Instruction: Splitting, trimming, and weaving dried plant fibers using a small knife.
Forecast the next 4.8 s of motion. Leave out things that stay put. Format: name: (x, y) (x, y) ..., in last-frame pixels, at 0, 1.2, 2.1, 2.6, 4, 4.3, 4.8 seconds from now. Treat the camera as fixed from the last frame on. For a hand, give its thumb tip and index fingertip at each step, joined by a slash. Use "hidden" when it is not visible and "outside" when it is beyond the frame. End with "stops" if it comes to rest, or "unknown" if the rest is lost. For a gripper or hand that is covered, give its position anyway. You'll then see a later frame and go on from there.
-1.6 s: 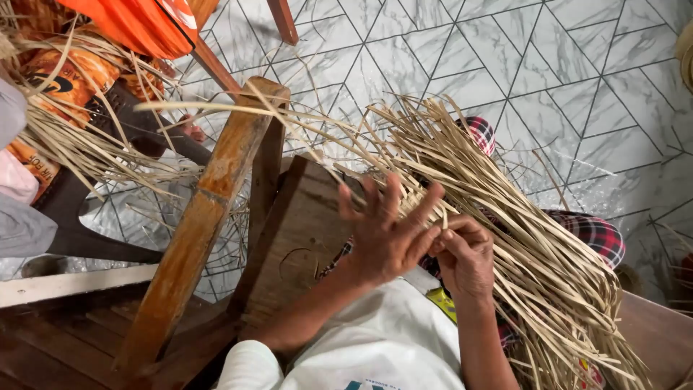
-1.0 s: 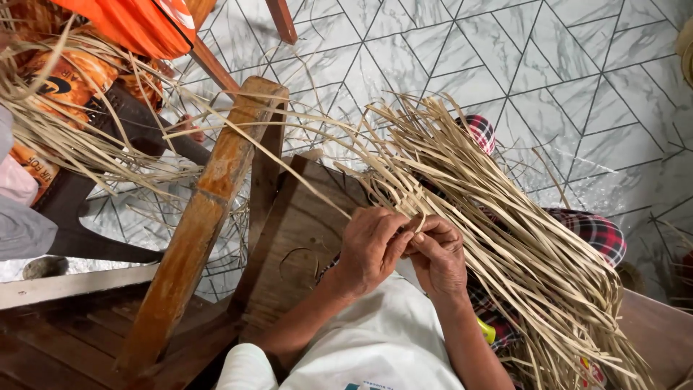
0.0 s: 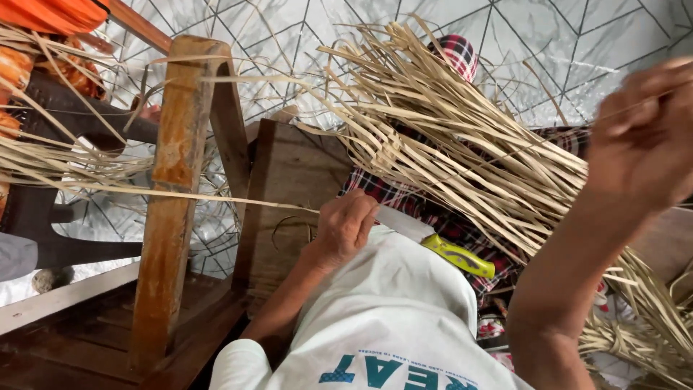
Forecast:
small knife with yellow-green handle: (431, 239) (425, 228) (412, 217) (434, 219) (440, 219) (459, 222) (560, 225)
long single dried fiber strip: (249, 202) (262, 232) (300, 230) (299, 221) (356, 180) (320, 198) (199, 85)
left hand: (375, 201)/(371, 216) (359, 183)/(366, 195) (390, 211)/(391, 220) (370, 211)/(372, 217) (417, 228)/(409, 237) (386, 239)/(377, 245) (207, 130)/(218, 141)
right hand: outside/(688, 77) (411, 229)/(410, 221) (385, 216)/(389, 211) (410, 213)/(411, 208) (406, 218)/(418, 221) (435, 224)/(445, 230) (553, 229)/(551, 231)

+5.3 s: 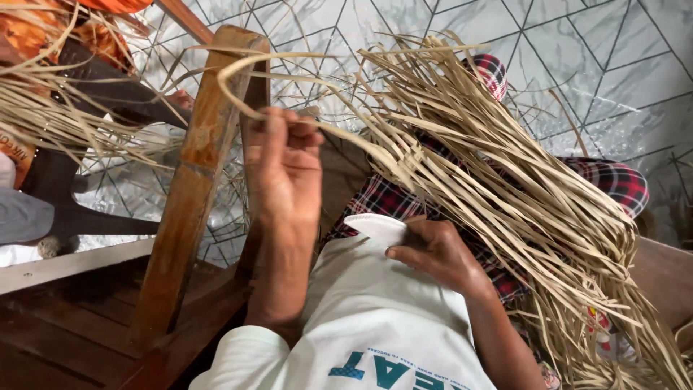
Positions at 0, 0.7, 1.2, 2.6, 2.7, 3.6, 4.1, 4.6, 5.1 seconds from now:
small knife with yellow-green handle: (403, 234) (409, 197) (553, 221) (437, 201) (435, 206) (661, 346) (459, 264) (430, 237) (440, 244)
long single dried fiber strip: (254, 114) (321, 173) (404, 187) (426, 193) (425, 196) (332, 148) (226, 129) (246, 165) (268, 129)
large bundle of dried fiber strips: (509, 163) (509, 163) (509, 163) (509, 163) (509, 163) (509, 163) (509, 163) (509, 163) (514, 143)
left hand: (276, 119)/(271, 112) (382, 184)/(379, 182) (392, 191)/(387, 183) (382, 186)/(386, 183) (380, 188)/(383, 184) (101, 118)/(109, 110) (89, 114)/(111, 113) (102, 156)/(120, 124) (286, 127)/(273, 138)
right hand: (390, 255)/(403, 250) (399, 192)/(400, 190) (526, 240)/(531, 224) (432, 195)/(436, 198) (430, 195)/(431, 200) outside/(676, 349) (416, 249)/(421, 247) (444, 246)/(443, 237) (465, 140)/(491, 73)

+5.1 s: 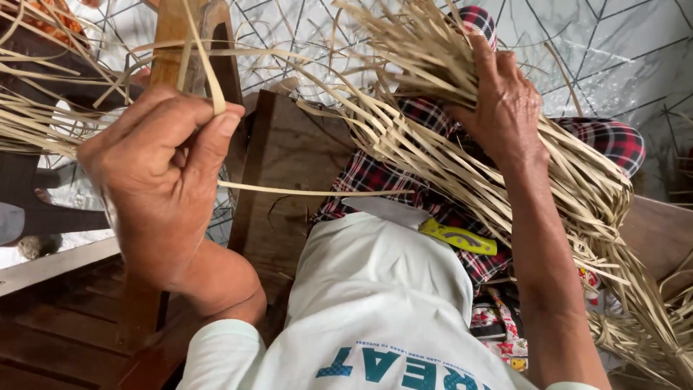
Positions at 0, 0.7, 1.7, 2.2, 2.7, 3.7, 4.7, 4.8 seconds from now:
long single dried fiber strip: (217, 108) (407, 135) (401, 124) (402, 129) (390, 136) (377, 131) stops
left hand: (239, 105)/(224, 119) (395, 144)/(390, 155) (407, 223)/(412, 223) (439, 254)/(444, 243) (435, 248)/(441, 228) (362, 134)/(367, 147) (364, 146)/(366, 150) (368, 147)/(367, 151)
right hand: (447, 108)/(471, 31) (407, 157)/(409, 144) (410, 114)/(422, 121) (408, 122)/(421, 125) (391, 118)/(408, 120) (385, 116)/(397, 115) (387, 116)/(399, 121) (387, 116)/(399, 120)

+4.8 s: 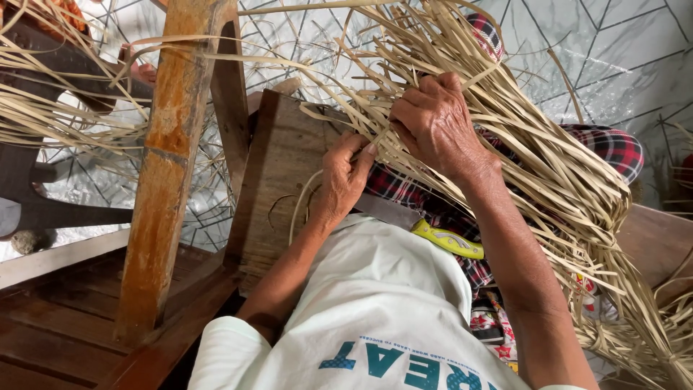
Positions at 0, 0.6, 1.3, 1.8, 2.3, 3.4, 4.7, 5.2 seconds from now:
long single dried fiber strip: (381, 136) (383, 134) (427, 115) (407, 102) (404, 101) (411, 106) (413, 101) (416, 104)
right hand: (394, 119)/(405, 124) (391, 119)/(407, 125) (593, 38)/(590, 58) (464, 118)/(461, 130) (386, 144)/(383, 132) (379, 155)/(389, 158) (380, 161)/(384, 156) (400, 174)/(396, 171)

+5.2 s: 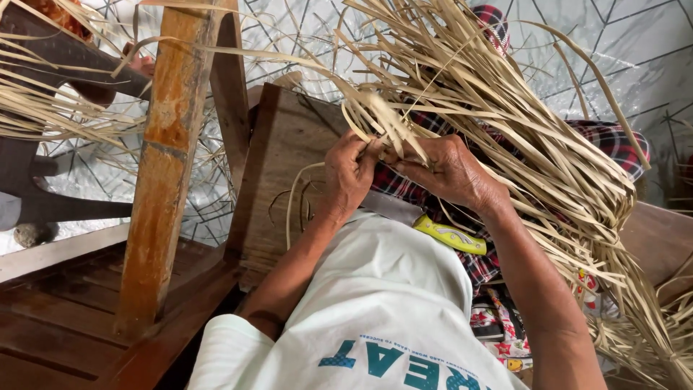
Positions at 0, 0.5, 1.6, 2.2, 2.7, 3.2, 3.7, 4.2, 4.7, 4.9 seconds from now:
long single dried fiber strip: (418, 99) (418, 95) (449, 66) (452, 66) (441, 86) (416, 108) (437, 91) (449, 85) (454, 63) (458, 65)
partly woven piece of dried fiber strips: (386, 130) (393, 132) (391, 128) (390, 128) (396, 122) (404, 128) (396, 120) stops
left hand: (376, 140)/(381, 145) (375, 135)/(375, 144) (383, 138)/(380, 131) (385, 136)/(381, 130) (388, 134)/(392, 131) (390, 124)/(389, 123) (397, 126)/(395, 125) (403, 129)/(394, 143) (395, 129)/(393, 135) (396, 133)/(396, 139)
right hand: (400, 170)/(396, 167) (423, 144)/(423, 138) (390, 150)/(378, 109) (372, 118)/(379, 113) (413, 153)/(412, 142) (477, 152)/(475, 113) (407, 133)/(415, 140) (408, 127)/(413, 139) (405, 109)/(416, 113) (400, 109)/(412, 113)

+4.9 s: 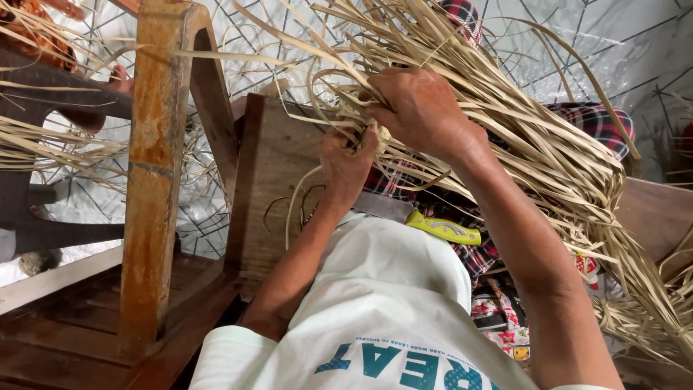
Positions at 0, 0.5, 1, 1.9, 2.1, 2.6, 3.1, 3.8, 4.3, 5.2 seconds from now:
long single dried fiber strip: (424, 61) (414, 78) (414, 77) (416, 78) (420, 78) hidden hidden hidden hidden hidden
partly woven piece of dried fiber strips: (370, 126) (375, 121) (377, 122) (381, 121) (378, 117) (380, 122) (378, 121) (384, 120) (389, 126) (385, 121)
left hand: (372, 133)/(373, 139) (369, 126)/(368, 125) (374, 125)/(374, 128) (374, 122)/(374, 129) (386, 125)/(382, 133) (383, 130)/(371, 118) (379, 130)/(379, 129) (379, 121)/(382, 126) (379, 113)/(378, 114) (389, 125)/(385, 122)
right hand: (372, 109)/(384, 112) (384, 138)/(387, 142) (395, 145)/(399, 152) (392, 136)/(411, 137) (389, 129)/(399, 141) (400, 147)/(396, 116) (369, 107)/(374, 101) (408, 142)/(412, 142) (460, 126)/(455, 103) (392, 129)/(395, 132)

